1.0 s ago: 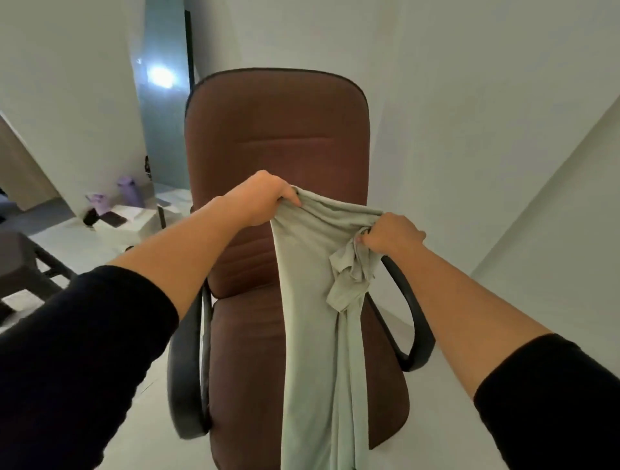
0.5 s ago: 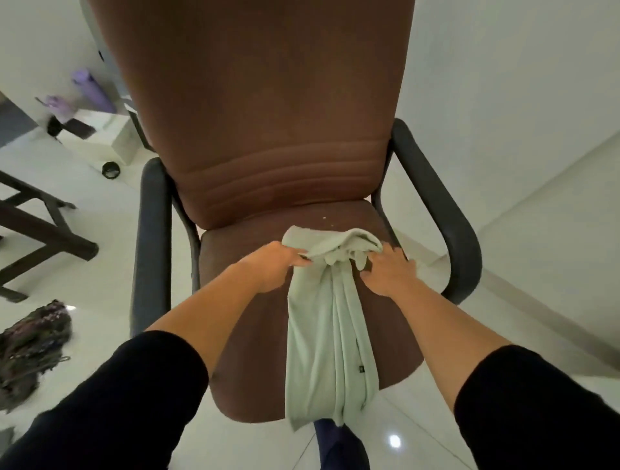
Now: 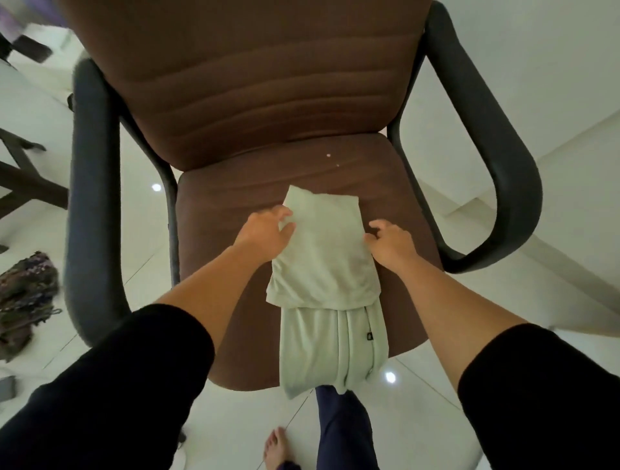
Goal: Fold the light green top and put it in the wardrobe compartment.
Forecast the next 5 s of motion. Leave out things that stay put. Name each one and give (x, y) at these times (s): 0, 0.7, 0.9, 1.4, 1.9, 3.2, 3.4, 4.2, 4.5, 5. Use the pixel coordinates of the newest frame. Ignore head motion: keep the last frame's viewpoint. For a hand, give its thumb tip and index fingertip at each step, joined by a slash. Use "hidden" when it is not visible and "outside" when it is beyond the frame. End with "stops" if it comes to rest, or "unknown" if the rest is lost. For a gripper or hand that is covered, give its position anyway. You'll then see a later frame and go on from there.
light green top: (326, 286) (329, 243) (330, 210) (333, 262) (332, 262) (332, 259) (328, 263) (476, 333) outside hidden
left hand: (292, 224)/(290, 214) (309, 129)/(298, 137) (317, 100)/(307, 110) (298, 269)/(292, 276) (298, 222)/(289, 215) (317, 253)/(298, 221) (317, 251)/(298, 220) (494, 284)/(498, 179) unknown
right hand: (366, 233)/(369, 221) (347, 145)/(351, 140) (361, 123)/(361, 115) (372, 273)/(375, 274) (362, 227)/(364, 221) (361, 256)/(382, 233) (345, 261)/(366, 234) (584, 405)/outside unknown

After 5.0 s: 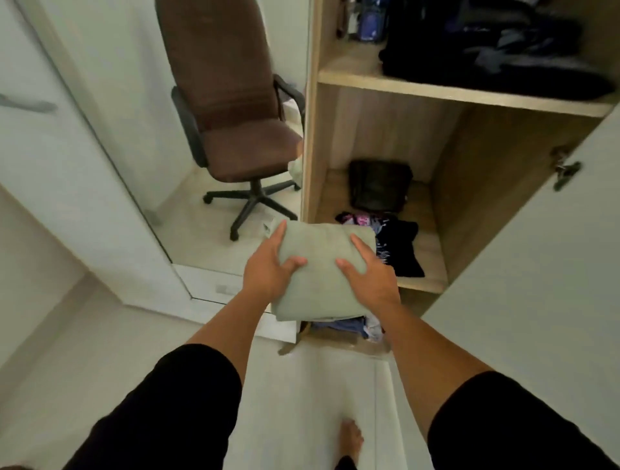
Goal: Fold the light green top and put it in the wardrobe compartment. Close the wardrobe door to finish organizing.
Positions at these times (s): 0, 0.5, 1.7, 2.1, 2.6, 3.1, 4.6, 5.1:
light green top: (320, 270) (387, 229) (378, 240) (378, 240) (378, 240) (378, 240) hidden hidden
white wardrobe door: (538, 300) (538, 300) (538, 300) (538, 300) (538, 300) (538, 300) (481, 80) (503, 51)
left hand: (305, 251)/(280, 217) (378, 217)/(362, 192) (381, 183)/(361, 150) (406, 225)/(386, 152) outside unknown
right hand: (339, 255)/(353, 232) (404, 222)/(418, 209) (435, 190)/(462, 168) (533, 189)/(611, 125) unknown

